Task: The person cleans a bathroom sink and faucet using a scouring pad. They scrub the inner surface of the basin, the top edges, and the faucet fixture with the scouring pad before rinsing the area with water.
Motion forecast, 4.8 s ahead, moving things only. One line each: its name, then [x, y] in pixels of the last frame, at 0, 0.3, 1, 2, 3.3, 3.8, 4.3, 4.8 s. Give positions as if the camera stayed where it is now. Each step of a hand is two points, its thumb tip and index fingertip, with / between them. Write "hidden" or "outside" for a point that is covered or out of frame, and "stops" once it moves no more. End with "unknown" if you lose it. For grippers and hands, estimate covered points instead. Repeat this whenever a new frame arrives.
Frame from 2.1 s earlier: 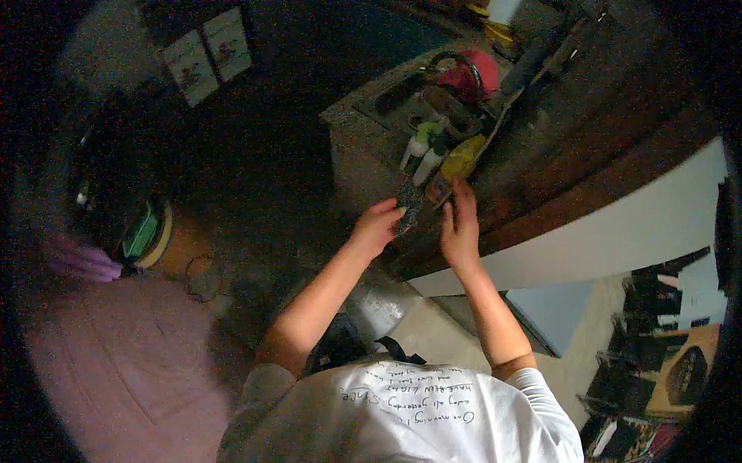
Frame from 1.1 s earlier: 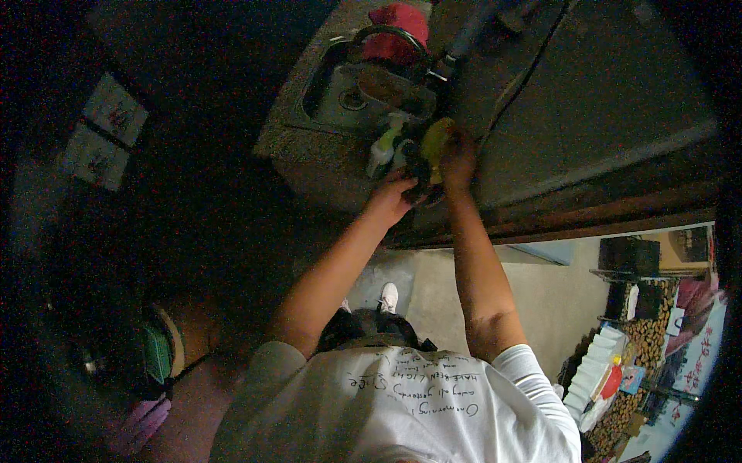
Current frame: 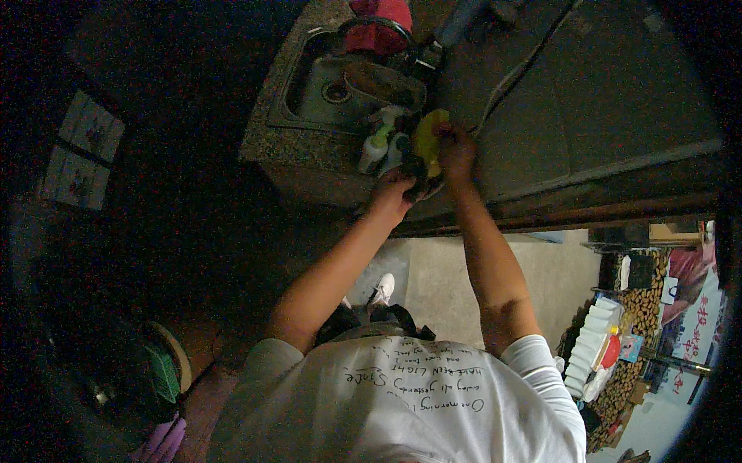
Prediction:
steel wool scouring pad: [415, 175] [417, 180] [378, 250] [479, 309] [566, 373] [545, 436] outside outside
yellow detergent bottle: [430, 139] [429, 136] [406, 166] hidden hidden hidden hidden hidden
left hand: [413, 177]/[412, 165] [414, 180]/[413, 163] [378, 243]/[382, 228] [476, 314]/[479, 309] [568, 373]/[568, 372] [546, 437]/[544, 436] outside outside
right hand: [447, 135]/[439, 128] [438, 143]/[434, 133] [418, 268]/[401, 254] [410, 409]/[407, 414] [440, 433]/[437, 434] [440, 425]/[438, 425] outside outside

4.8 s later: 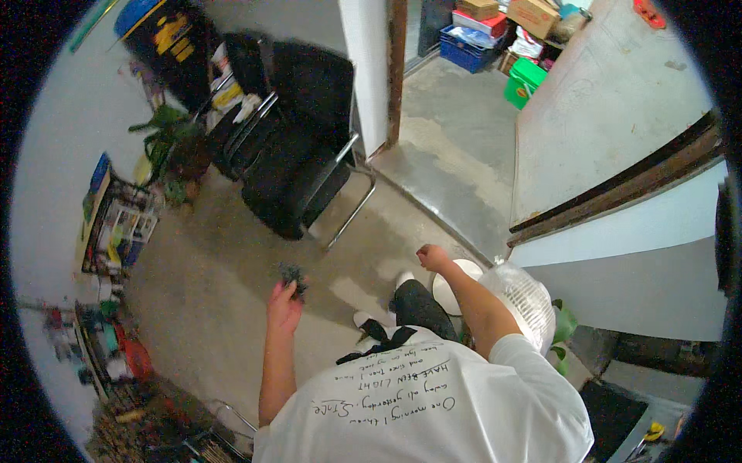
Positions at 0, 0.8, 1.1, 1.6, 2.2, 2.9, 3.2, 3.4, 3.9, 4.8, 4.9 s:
steel wool scouring pad: [291, 279] [407, 112] [452, 68] [455, 26] [414, 7] outside outside outside outside outside outside
left hand: [293, 284]/[293, 271] [404, 106]/[407, 106] [450, 66]/[451, 68] [454, 25]/[453, 27] [414, 6]/[412, 7] outside outside outside outside outside outside
right hand: [416, 254]/[418, 254] [463, 225]/[461, 228] [502, 212]/[500, 216] [535, 156]/[536, 163] [513, 80]/[514, 84] [436, 10]/[435, 13] [402, 7]/[403, 10] [413, 6]/[413, 7] outside/[430, 0] outside outside

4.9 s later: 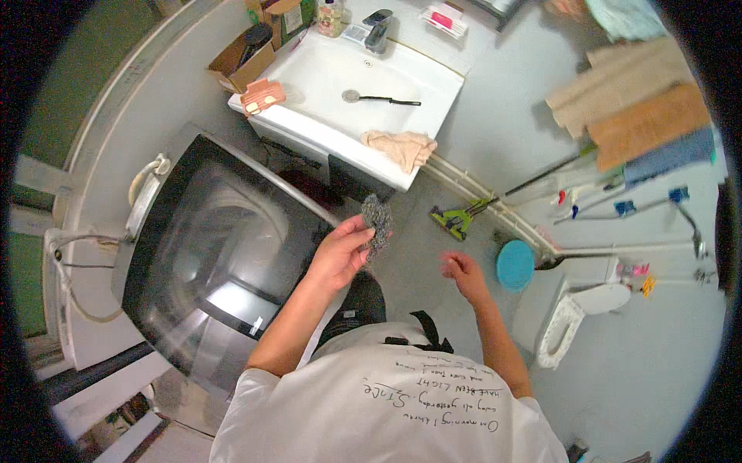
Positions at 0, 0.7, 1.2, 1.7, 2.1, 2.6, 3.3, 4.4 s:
steel wool scouring pad: [376, 222] [405, 109] [427, 78] [412, 77] [400, 50] [411, 56] [393, 48] [400, 49]
left hand: [371, 232]/[379, 218] [405, 114]/[395, 111] [410, 109]/[407, 108] [409, 75]/[408, 76] [400, 57]/[392, 46] [418, 68]/[410, 54] [398, 58]/[389, 50] [408, 51]/[402, 55]
right hand: [448, 261]/[443, 256] [411, 112]/[408, 105] [431, 76]/[431, 68] [418, 79]/[417, 75] [434, 83]/[430, 73] [435, 87]/[429, 76] [441, 92]/[432, 81] [462, 99]/[456, 83]

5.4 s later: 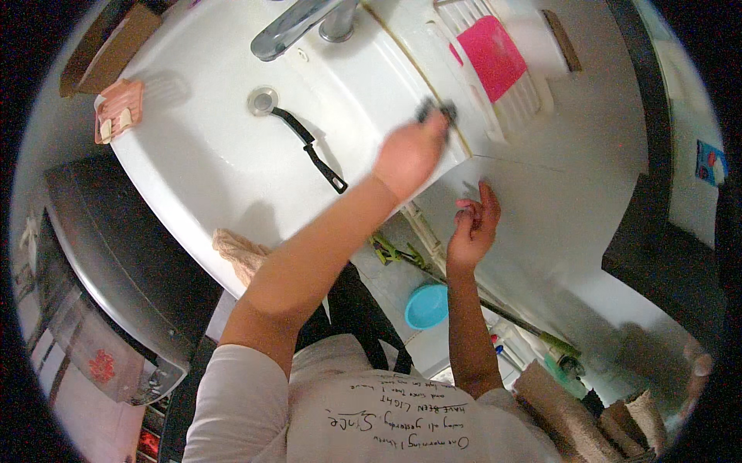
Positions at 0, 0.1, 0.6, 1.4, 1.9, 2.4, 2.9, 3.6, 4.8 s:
steel wool scouring pad: [437, 112] [427, 103] [440, 124] [463, 165] [405, 94] [351, 39] [353, 49] [356, 64] [356, 57]
left hand: [442, 136]/[439, 126] [437, 121]/[432, 113] [447, 149]/[445, 138] [466, 187]/[462, 181] [407, 118]/[405, 99] [328, 119]/[335, 100] [304, 105]/[315, 100] [311, 103]/[321, 99] [330, 112]/[340, 108]
right hand: [469, 210]/[483, 185] [467, 208]/[481, 183] [451, 190]/[461, 160] [452, 205]/[469, 185] [411, 144]/[415, 102] [366, 58]/[359, 33] [324, 56]/[312, 37] [372, 87]/[365, 62] [363, 75]/[359, 39]

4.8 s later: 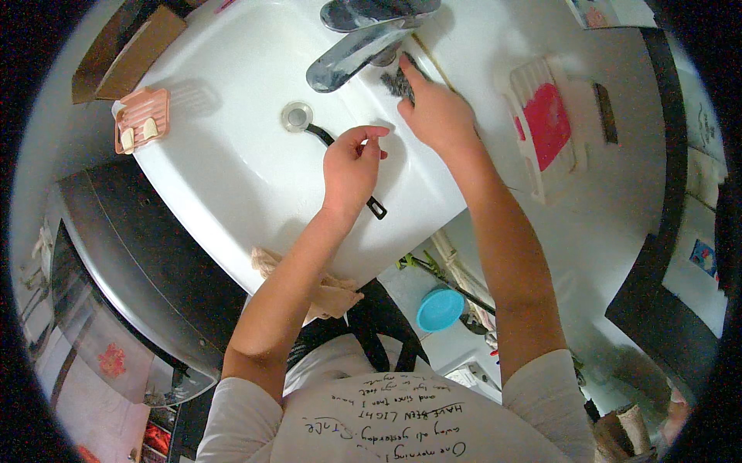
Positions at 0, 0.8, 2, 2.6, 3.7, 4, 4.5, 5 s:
steel wool scouring pad: [400, 81] [415, 119] [417, 198] [425, 200] [211, 215] [187, 177] [195, 204] [316, 238]
black long-handled brush: [373, 205] [344, 170] [447, 140] stops
beige cloth: [328, 296] [328, 296] [319, 305] [142, 377] [137, 372] stops
left hand: [375, 137]/[383, 133] [330, 148]/[323, 131] [323, 296]/[298, 261] [114, 373]/[108, 369] [219, 294]/[216, 279] [225, 289]/[223, 275] [215, 276]/[217, 262] [265, 274]/[266, 263]
right hand: [407, 100]/[403, 61] [419, 145]/[419, 98] [420, 215]/[419, 185] [423, 213]/[426, 186] [220, 229]/[220, 222] [197, 186]/[190, 179] [208, 212]/[203, 208] [329, 242]/[314, 231]

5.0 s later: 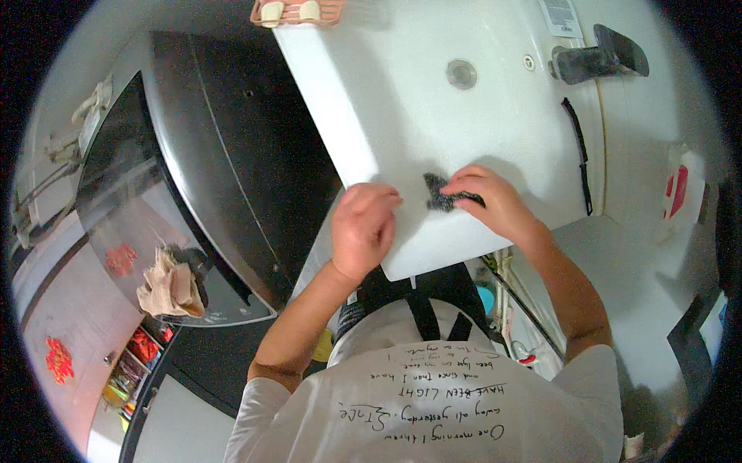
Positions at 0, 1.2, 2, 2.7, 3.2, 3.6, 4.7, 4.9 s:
steel wool scouring pad: [445, 194] [396, 186] [365, 52] [424, 187] [427, 155] [412, 130] [460, 178] [486, 189]
left hand: [385, 213]/[397, 202] [357, 199]/[366, 191] [369, 203]/[382, 193] [386, 246]/[397, 236] [366, 233]/[380, 223] [370, 230]/[381, 221] [447, 201]/[463, 173] [477, 203]/[492, 181]
right hand: [456, 204]/[447, 187] [388, 184]/[391, 170] [374, 71]/[376, 66] [439, 198]/[439, 193] [434, 170]/[440, 168] [410, 138]/[417, 136] [472, 194]/[467, 182] [521, 198]/[518, 178]

